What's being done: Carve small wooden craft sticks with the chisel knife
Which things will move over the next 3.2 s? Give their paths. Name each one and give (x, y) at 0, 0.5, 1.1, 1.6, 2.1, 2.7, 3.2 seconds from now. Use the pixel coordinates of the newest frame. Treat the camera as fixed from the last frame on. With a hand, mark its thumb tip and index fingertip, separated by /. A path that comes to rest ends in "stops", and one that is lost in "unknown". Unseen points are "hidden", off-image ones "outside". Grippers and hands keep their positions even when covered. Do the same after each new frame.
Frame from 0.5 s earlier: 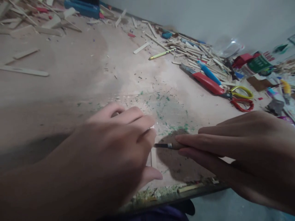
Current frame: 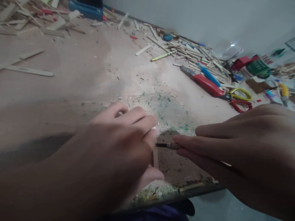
left hand: (163, 162)/(163, 150) (159, 171)/(144, 157) (161, 174)/(148, 150) (162, 171)/(148, 148) (163, 172)/(148, 145) (159, 171)/(147, 149) (161, 173)/(146, 148)

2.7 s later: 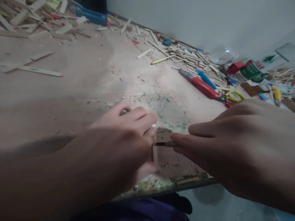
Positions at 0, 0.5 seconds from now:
right hand: (196, 151)/(206, 165) (179, 137)/(182, 151)

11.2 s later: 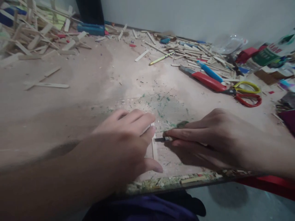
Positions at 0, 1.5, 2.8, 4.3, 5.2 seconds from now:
wooden craft stick: (154, 144) (153, 144) (165, 145) (162, 143) (164, 139)
chisel knife: (167, 139) (168, 144) (176, 147) (170, 145) (181, 146)
left hand: (159, 167)/(149, 137) (160, 165)/(149, 138) (134, 153)/(143, 159) (134, 150)/(137, 164) (138, 141)/(143, 156)
right hand: (171, 145)/(178, 150) (172, 148)/(168, 144) (188, 155)/(167, 143) (182, 152)/(166, 142) (196, 152)/(173, 142)

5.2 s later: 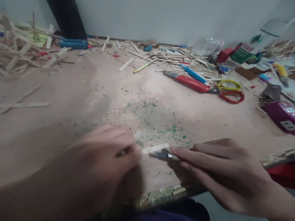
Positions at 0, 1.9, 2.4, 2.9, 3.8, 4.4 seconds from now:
wooden craft stick: (152, 149) hidden (156, 163) stops
chisel knife: (168, 156) (172, 164) (170, 164) stops
right hand: (183, 160)/(160, 152) (196, 169)/(168, 164) (186, 172)/(166, 165) (189, 171)/(166, 165) unknown

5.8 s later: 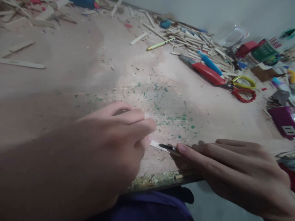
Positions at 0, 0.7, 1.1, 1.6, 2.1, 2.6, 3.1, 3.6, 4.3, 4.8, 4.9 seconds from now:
left hand: (127, 155)/(125, 169) (128, 156)/(125, 170) (133, 153)/(129, 166) (131, 156)/(133, 162) (139, 157)/(137, 157) (126, 157)/(127, 166) (125, 152)/(126, 167) (127, 157)/(121, 173) (129, 161)/(122, 172) (128, 160)/(121, 174) (130, 162)/(119, 177)
right hand: (200, 154)/(174, 147) (206, 155)/(174, 147) (200, 153)/(173, 146) (189, 155)/(171, 149) (187, 152)/(170, 148) (185, 155)/(169, 147) (184, 154)/(168, 146) (187, 153)/(162, 146) (184, 150)/(160, 145) stops

